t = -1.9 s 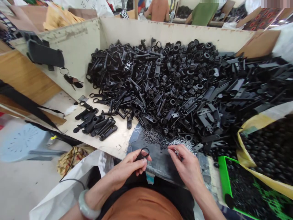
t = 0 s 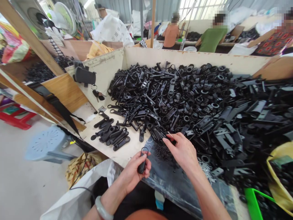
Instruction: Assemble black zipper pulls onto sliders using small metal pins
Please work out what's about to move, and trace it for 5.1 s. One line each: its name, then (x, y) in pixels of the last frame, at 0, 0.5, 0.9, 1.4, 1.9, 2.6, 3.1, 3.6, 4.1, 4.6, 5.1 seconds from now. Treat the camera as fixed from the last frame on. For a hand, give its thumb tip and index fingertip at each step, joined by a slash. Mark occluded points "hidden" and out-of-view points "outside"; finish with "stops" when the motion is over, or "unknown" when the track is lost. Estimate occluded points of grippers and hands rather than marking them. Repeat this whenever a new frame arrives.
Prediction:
black ring-ended plastic pull: (142, 161) (143, 161) (143, 160) (144, 160) (145, 162) (156, 165) (155, 172) (156, 171) (158, 171) (155, 172) (159, 175)
black plastic slider piece: (167, 137) (174, 138) (174, 149) (169, 150) hidden hidden hidden hidden hidden hidden hidden
thin metal rod tool: (170, 134) (190, 144) (188, 156) hidden hidden hidden hidden hidden hidden (184, 177) hidden
left hand: (148, 154)/(149, 155) (149, 154)/(149, 154) (144, 150)/(151, 154) (143, 150)/(151, 154) (156, 163)/(150, 161) (163, 168)/(161, 172) (167, 179)/(163, 181) (167, 170)/(166, 174) (170, 172)/(166, 176) (167, 173)/(163, 177) (170, 175)/(163, 180)
right hand: (166, 137)/(166, 137) (179, 143)/(173, 146) (179, 157)/(172, 157) (175, 157)/(167, 156) (167, 165)/(163, 165) (169, 172)/(167, 174) (181, 178)/(177, 178) (176, 173)/(174, 172) (171, 173)/(167, 172) (169, 177)/(166, 176) (169, 179)/(167, 178)

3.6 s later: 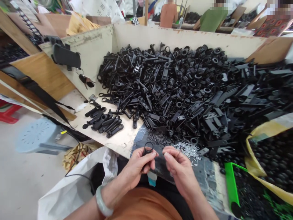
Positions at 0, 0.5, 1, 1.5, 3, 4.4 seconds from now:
black ring-ended plastic pull: (147, 153) (149, 153) (147, 154) (150, 157) (146, 147) (155, 160)
black plastic slider piece: hidden hidden hidden hidden (165, 147) (162, 157)
left hand: (157, 151)/(157, 155) (160, 153)/(157, 157) (157, 154)/(154, 158) (160, 156)/(154, 161) (155, 150)/(154, 142) (160, 157)/(163, 159)
right hand: (166, 153)/(164, 153) (161, 153)/(158, 154) (159, 158)/(157, 157) (160, 160)/(158, 159) (169, 155)/(167, 150) (162, 159)/(161, 153)

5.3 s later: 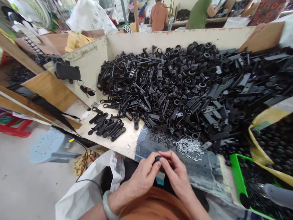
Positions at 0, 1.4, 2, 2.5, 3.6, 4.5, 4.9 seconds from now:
black ring-ended plastic pull: (157, 160) (151, 160) (152, 157) (156, 157) (152, 151) (148, 147) (146, 145)
black plastic slider piece: (165, 161) (152, 158) (153, 155) (157, 155) (153, 150) (149, 146) (148, 144)
left hand: (161, 163)/(167, 160) (158, 163)/(156, 156) (160, 158)/(158, 153) (163, 161)/(163, 158) (157, 151)/(157, 151) unknown
right hand: (163, 160)/(159, 157) (168, 153)/(167, 154) (169, 153)/(168, 153) (163, 156)/(159, 155) (165, 159)/(156, 154) (166, 162)/(156, 156) (169, 158)/(160, 152)

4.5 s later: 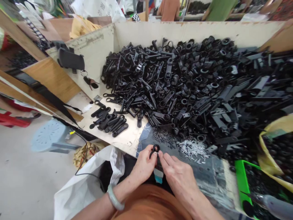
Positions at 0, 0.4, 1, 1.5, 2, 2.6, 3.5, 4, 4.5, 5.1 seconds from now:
black ring-ended plastic pull: (151, 145) (150, 143) (154, 151) (153, 153) (156, 154) (144, 143) (157, 149) (160, 151) (154, 147) (158, 148)
black plastic slider piece: (152, 144) (151, 142) (155, 149) (154, 152) (157, 153) (144, 143) (154, 149) (159, 151) (154, 146) hidden
flat black plastic cover piece: hidden hidden hidden hidden hidden hidden hidden (180, 159) (161, 154) (164, 153)
right hand: (168, 161)/(158, 154) (173, 158)/(163, 151) (166, 156)/(159, 156) (167, 160)/(160, 161) (173, 166)/(163, 163) (178, 130)/(174, 124) (211, 123)/(207, 123) (188, 157)/(181, 159) (166, 145)/(166, 141) (164, 148)/(165, 141)

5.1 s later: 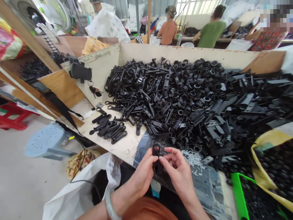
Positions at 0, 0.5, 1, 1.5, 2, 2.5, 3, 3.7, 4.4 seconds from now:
black ring-ended plastic pull: (156, 156) (156, 154) (158, 154) (160, 153) (149, 149) (125, 138) (121, 134) stops
flat black plastic cover piece: (161, 162) (162, 162) (163, 161) (162, 158) (150, 153) (125, 138) (121, 134) stops
black plastic slider piece: hidden hidden hidden hidden hidden hidden hidden (173, 138) (168, 151)
left hand: (161, 157)/(162, 150) (162, 154)/(160, 150) (163, 155)/(165, 150) (161, 156)/(162, 149) (151, 143)/(155, 148) (128, 142)/(129, 136) (121, 137)/(121, 129) (153, 144)/(157, 144) (155, 149)/(159, 150)
right hand: (162, 156)/(163, 150) (163, 164)/(161, 151) (163, 163)/(160, 155) (164, 161)/(162, 151) (164, 161)/(163, 161) (145, 159)/(142, 152) (170, 135)/(170, 137) (172, 136)/(170, 134) (166, 149)/(165, 145)

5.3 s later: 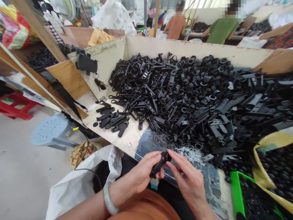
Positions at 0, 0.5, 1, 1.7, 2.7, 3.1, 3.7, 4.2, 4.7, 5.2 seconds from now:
thin metal rod tool: hidden hidden (185, 168) (178, 159) (178, 164) (176, 164) (189, 165) hidden hidden hidden
black ring-ended plastic pull: (158, 167) (158, 165) (164, 165) (158, 158) (159, 159) (155, 164) (152, 156) (155, 149) (149, 154) (152, 156)
black plastic slider piece: (167, 157) (164, 158) (168, 166) (161, 157) (161, 159) (159, 162) (154, 154) (157, 149) (151, 149) (153, 150)
left hand: (166, 155)/(169, 160) (164, 154)/(166, 163) (170, 169)/(174, 168) (161, 164)/(161, 153) (159, 159)/(163, 162) (158, 156)/(160, 162) (153, 157)/(153, 159) (155, 151)/(155, 154) (161, 152)/(156, 156) (162, 153)/(157, 158)
right hand: (170, 163)/(168, 152) (169, 165)/(164, 155) (174, 168)/(169, 153) (164, 156)/(160, 152) (163, 162)/(160, 156) (163, 162)/(160, 157) (176, 161)/(173, 159) (171, 151)/(166, 151) (165, 151)/(163, 150) (164, 152)/(162, 151)

